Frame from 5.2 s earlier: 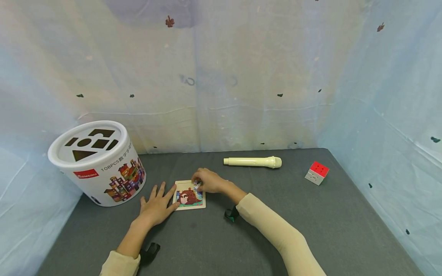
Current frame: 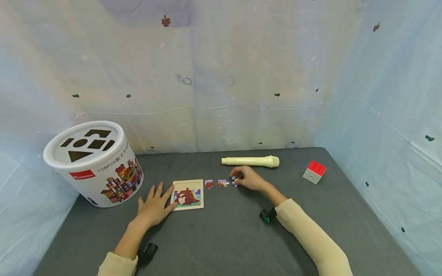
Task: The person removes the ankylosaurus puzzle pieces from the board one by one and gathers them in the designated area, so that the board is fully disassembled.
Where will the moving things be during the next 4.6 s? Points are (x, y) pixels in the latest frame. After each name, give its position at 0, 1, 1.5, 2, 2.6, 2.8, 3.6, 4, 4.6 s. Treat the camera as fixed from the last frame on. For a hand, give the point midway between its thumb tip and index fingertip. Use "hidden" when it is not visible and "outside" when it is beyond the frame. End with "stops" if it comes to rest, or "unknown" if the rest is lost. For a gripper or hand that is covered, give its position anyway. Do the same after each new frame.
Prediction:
right hand: (229, 181) (229, 182) (229, 182) (229, 182) (229, 183) (229, 183) (222, 179) (191, 185) (174, 193)

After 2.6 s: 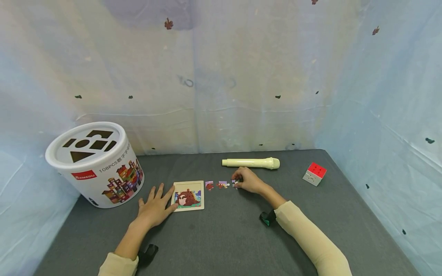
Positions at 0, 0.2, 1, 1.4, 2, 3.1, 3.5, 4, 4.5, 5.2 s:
right hand: (230, 184) (230, 184) (223, 180) (192, 187) (174, 194) stops

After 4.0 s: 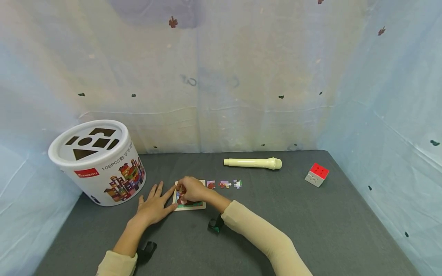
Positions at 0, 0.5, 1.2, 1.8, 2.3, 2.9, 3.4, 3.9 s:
red, white and purple jigsaw piece: (180, 196) (180, 196) (180, 196) (179, 196) (179, 196) (180, 194) (197, 187) (211, 192)
right hand: (176, 197) (175, 194) (174, 195) (174, 196) (175, 196) (177, 193) (191, 184) (206, 191)

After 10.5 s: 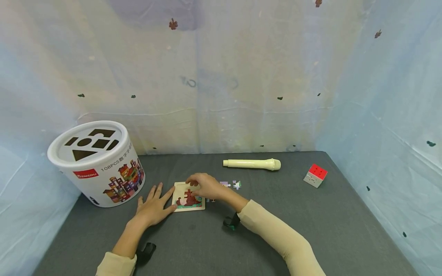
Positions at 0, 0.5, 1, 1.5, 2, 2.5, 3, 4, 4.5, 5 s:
right hand: (185, 190) (180, 195) (180, 196) (180, 197) (181, 199) (181, 199) (181, 199) (180, 198) (180, 195) (183, 194)

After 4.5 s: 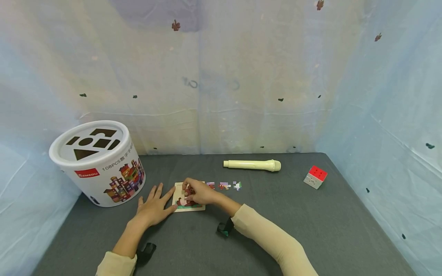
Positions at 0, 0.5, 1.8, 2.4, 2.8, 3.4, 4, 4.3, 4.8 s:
dark red-brown jigsaw piece: (189, 192) (192, 190) (219, 189) (224, 193) (225, 194) stops
right hand: (181, 196) (183, 194) (214, 192) (217, 195) (217, 198) stops

